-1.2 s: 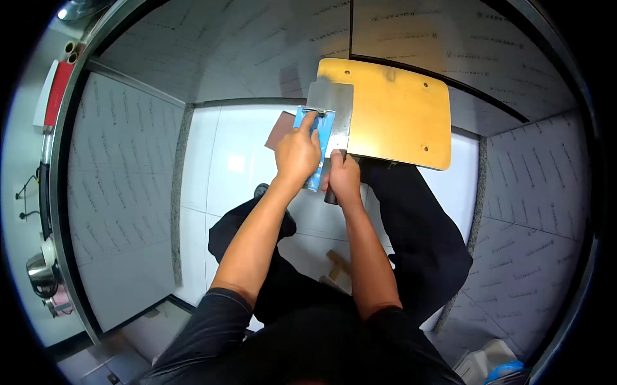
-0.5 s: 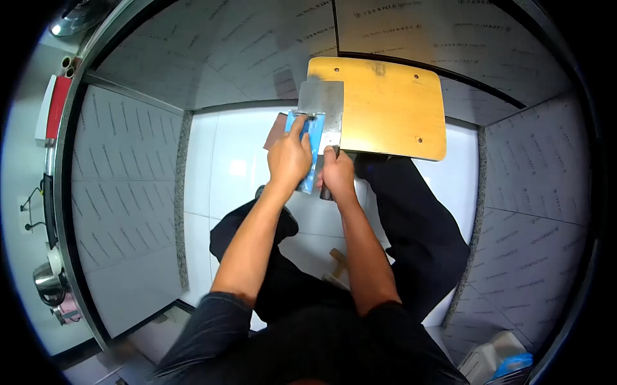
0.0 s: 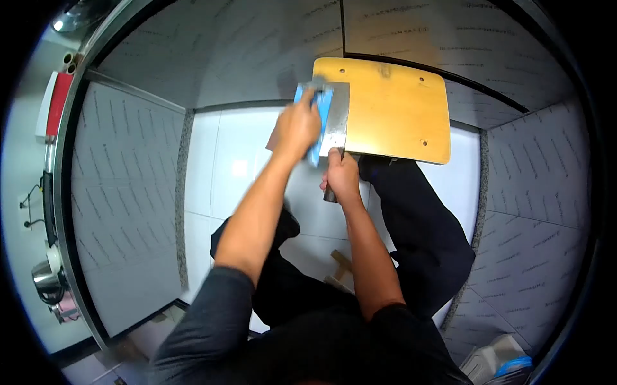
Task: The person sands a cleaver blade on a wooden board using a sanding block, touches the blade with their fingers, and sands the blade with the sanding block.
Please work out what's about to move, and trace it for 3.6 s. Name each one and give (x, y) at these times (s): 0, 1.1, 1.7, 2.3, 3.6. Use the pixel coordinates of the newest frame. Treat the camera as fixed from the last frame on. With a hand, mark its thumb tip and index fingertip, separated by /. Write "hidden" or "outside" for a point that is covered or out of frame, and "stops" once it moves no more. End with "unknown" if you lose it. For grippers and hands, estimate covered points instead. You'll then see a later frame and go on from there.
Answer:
blue sanding block: (313, 122) (308, 148) (310, 102) (306, 137) (309, 137)
left hand: (314, 113)/(310, 99) (310, 123)/(308, 106) (313, 80)/(310, 68) (308, 121)/(305, 105) (310, 122)/(307, 106)

